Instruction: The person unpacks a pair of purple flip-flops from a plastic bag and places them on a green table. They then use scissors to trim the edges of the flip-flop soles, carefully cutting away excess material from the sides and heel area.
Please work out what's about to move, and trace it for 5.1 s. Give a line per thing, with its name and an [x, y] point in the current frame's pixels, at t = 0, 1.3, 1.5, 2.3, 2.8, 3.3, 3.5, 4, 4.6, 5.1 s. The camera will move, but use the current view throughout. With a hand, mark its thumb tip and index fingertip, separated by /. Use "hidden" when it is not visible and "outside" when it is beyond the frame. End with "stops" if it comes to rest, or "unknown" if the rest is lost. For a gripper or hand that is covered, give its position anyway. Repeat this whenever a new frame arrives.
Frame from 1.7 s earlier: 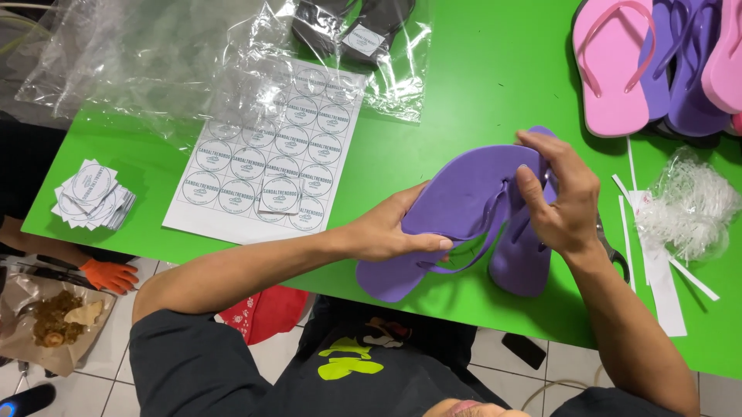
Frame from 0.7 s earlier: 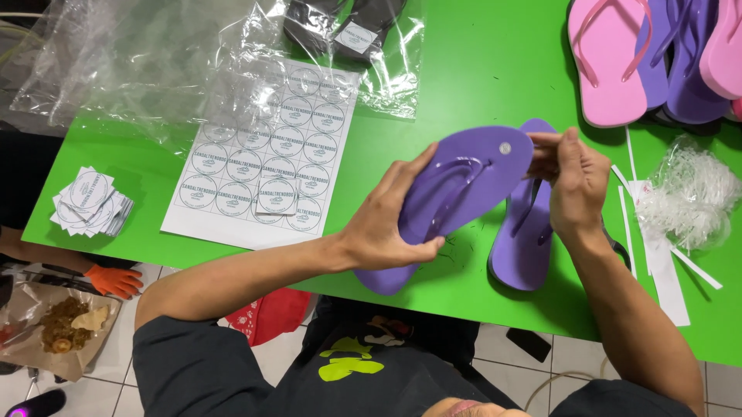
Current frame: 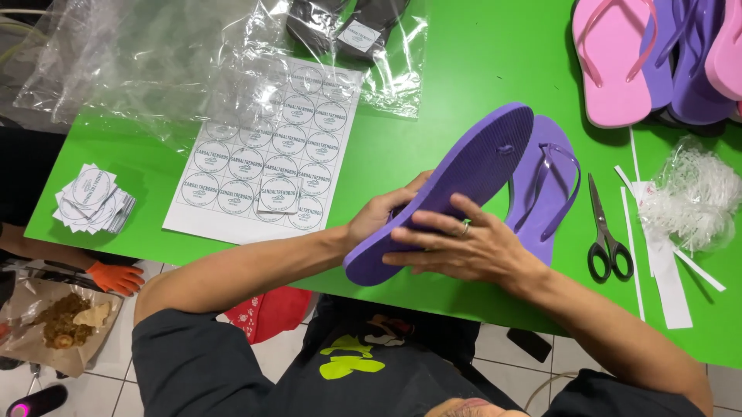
purple flip-flop with white size sticker: [445, 192] [440, 213] [438, 216] [422, 177] [415, 136] [447, 188] [435, 197] [413, 194] stops
purple flip-flop: [538, 199] [538, 199] [538, 199] [538, 199] [538, 199] [562, 187] [572, 179] [516, 233] [465, 221] [441, 201]
left hand: [422, 195]/[450, 167] [438, 206]/[473, 198] [439, 204]/[471, 202] [425, 162]/[454, 150] [416, 154]/[419, 118] [446, 201]/[447, 148] [447, 205]/[441, 154] [462, 225]/[460, 150] [439, 206]/[436, 142] [432, 194]/[423, 133]
right hand: [413, 268]/[386, 258] [468, 204]/[506, 128] [442, 220]/[483, 141] [392, 287]/[380, 238] [497, 207]/[483, 201] [565, 149]/[566, 129] [577, 141]/[574, 124] [510, 203]/[521, 171] [542, 210]/[525, 129] [486, 254]/[457, 215]

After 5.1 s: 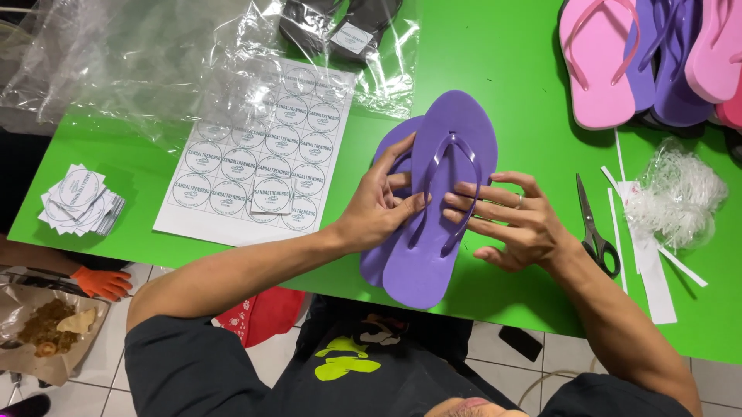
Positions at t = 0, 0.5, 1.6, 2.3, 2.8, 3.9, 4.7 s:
purple flip-flop: [438, 199] [448, 237] [466, 232] [472, 244] [500, 198] [429, 125] [392, 109]
left hand: [426, 194]/[417, 135] [437, 227]/[445, 172] [447, 222]/[442, 160] [454, 230]/[478, 183] [458, 238]/[455, 181] [408, 148]/[385, 115] [370, 127]/[362, 103]
right hand: [480, 253]/[451, 215] [514, 245]/[471, 170] [497, 194]/[514, 135] [500, 192]/[510, 139] [536, 164]/[576, 115] [458, 224]/[440, 197] [481, 237]/[473, 228]

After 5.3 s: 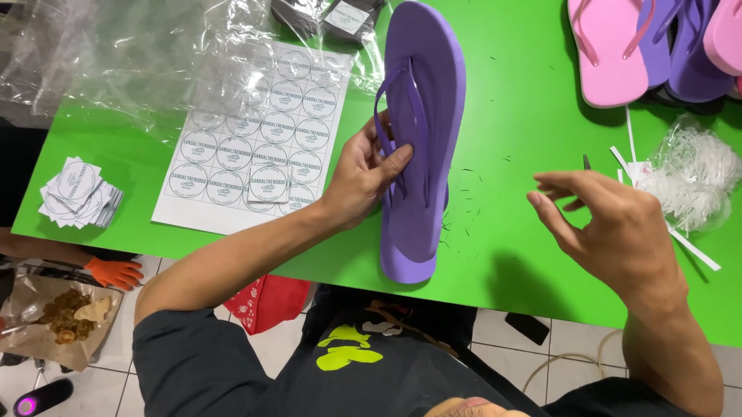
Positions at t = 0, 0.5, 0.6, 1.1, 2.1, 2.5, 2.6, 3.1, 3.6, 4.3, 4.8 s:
purple flip-flop: [422, 133] [430, 148] [417, 143] [387, 129] [378, 117] [389, 109] [389, 112] [369, 117] [381, 138] [381, 120] [375, 128]
black-handled scissors: [591, 185] [591, 185] [591, 185] [591, 185] [557, 225] [504, 256] [489, 256] [493, 269] [485, 268] [466, 282] [460, 274]
left hand: [407, 150]/[405, 114] [426, 184]/[430, 151] [434, 208]/[450, 164] [419, 217]/[435, 189] [419, 211]/[426, 198] [417, 194]/[394, 202] [419, 198]/[385, 211] [416, 198]/[426, 179] [420, 212]/[447, 199] [412, 192]/[422, 184] [415, 197]/[428, 186]
right hand: [535, 203]/[541, 186] [453, 265]/[474, 249] [465, 248]/[476, 245] [605, 247]/[629, 234] [566, 244]/[572, 213] [494, 266]/[501, 234] [481, 268]/[489, 239] [463, 290]/[479, 251] [453, 292]/[474, 256] [448, 309]/[477, 268] [444, 299]/[471, 266]

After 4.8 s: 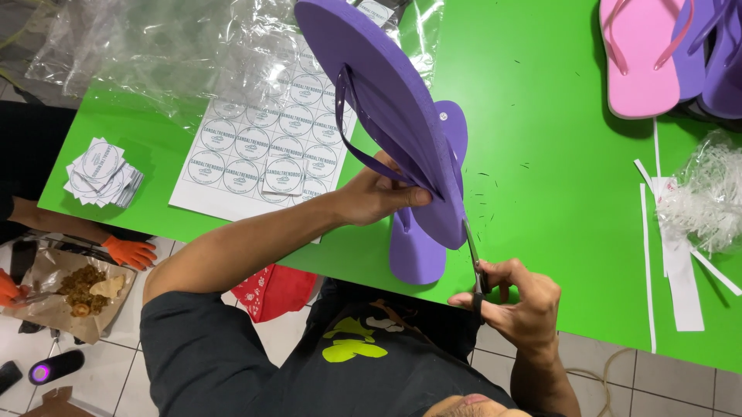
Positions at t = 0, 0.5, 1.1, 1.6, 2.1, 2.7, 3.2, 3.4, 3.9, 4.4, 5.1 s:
purple flip-flop: [397, 125] [406, 128] [416, 135] [418, 138] [421, 143] [432, 166] [459, 174] [460, 190] [453, 238] [433, 239] [437, 247]
black-handled scissors: [478, 276] [484, 277] [487, 282] [495, 281] [490, 280] [489, 280] [505, 280] [518, 292] [506, 334] [495, 331] [495, 326]
left hand: [432, 197]/[445, 187] [438, 203]/[447, 196] [445, 213]/[449, 205] [447, 214]/[445, 212] [447, 221]/[458, 213] [445, 217]/[466, 197] [465, 224]/[473, 202] [474, 233]/[471, 197] [456, 267]/[469, 248] [443, 273]/[445, 262] [459, 278]/[465, 265]
right hand: [453, 303]/[483, 271] [452, 304]/[489, 271] [457, 310]/[494, 279] [459, 305]/[500, 278] [458, 305]/[497, 279] [469, 279]/[482, 275] [472, 286]/[495, 283] [482, 299]/[497, 293] [477, 362]/[510, 329] [473, 348]/[509, 335] [488, 338]/[515, 334]

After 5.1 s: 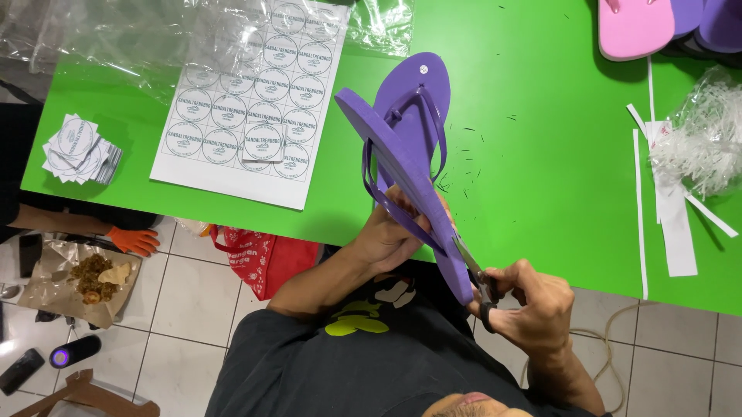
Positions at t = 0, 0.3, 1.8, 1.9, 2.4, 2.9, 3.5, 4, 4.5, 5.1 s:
purple flip-flop: [408, 195] [408, 197] [447, 192] [449, 197] [458, 230] [442, 225] [443, 228] [444, 224] [445, 225] [449, 230]
black-handled scissors: [477, 276] [477, 276] [514, 285] [525, 284] [541, 298] [525, 284] [494, 282] [492, 290] [492, 290] [505, 285]
left hand: [431, 223]/[437, 211] [429, 228]/[434, 207] [455, 229]/[456, 216] [448, 226]/[464, 203] [448, 248]/[468, 226] [440, 220]/[435, 199] [444, 228]/[438, 201] [441, 226]/[432, 203] [438, 226]/[430, 209] [448, 233]/[451, 206]
right hand: [469, 287]/[495, 282] [470, 285]/[496, 284] [483, 300]/[501, 272] [492, 294]/[509, 277] [506, 312]/[520, 296] [486, 300]/[511, 279] [477, 290]/[503, 284] [477, 299]/[498, 286] [478, 301]/[495, 287] [479, 299]/[509, 281]

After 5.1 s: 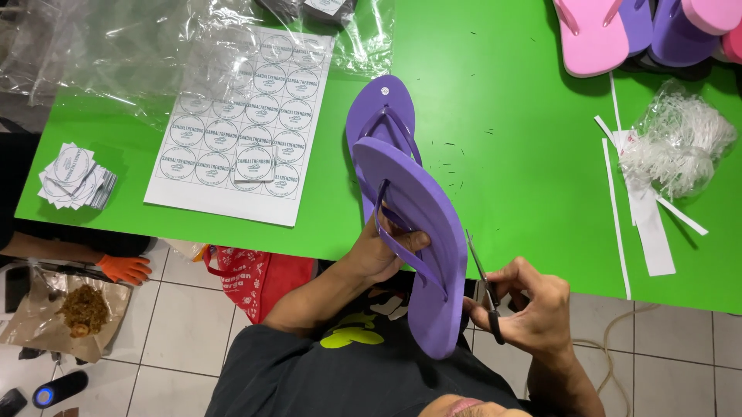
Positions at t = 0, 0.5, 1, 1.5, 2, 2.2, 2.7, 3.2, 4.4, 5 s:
purple flip-flop: [429, 237] [428, 238] [431, 238] [444, 242] [420, 242] [421, 241] [422, 243] [428, 249] stops
black-handled scissors: [487, 290] [481, 280] [480, 281] [497, 273] [482, 291] [477, 292] [471, 292] [473, 292] [480, 290] [486, 292]
left hand: [429, 240]/[430, 215] [427, 245]/[436, 224] [429, 247]/[438, 225] [437, 255]/[433, 245] [411, 228]/[414, 204] [410, 229]/[413, 203] [413, 233]/[414, 213] [419, 239]/[423, 220] [425, 242]/[425, 224] [430, 249]/[432, 229]
right hand: [464, 304]/[490, 285] [460, 291]/[488, 278] [462, 287]/[488, 281] [464, 290]/[481, 276] [449, 308]/[482, 280] [448, 308]/[480, 284] [453, 296]/[481, 297] [437, 334]/[482, 294] [445, 323]/[490, 294] [452, 329]/[497, 294]

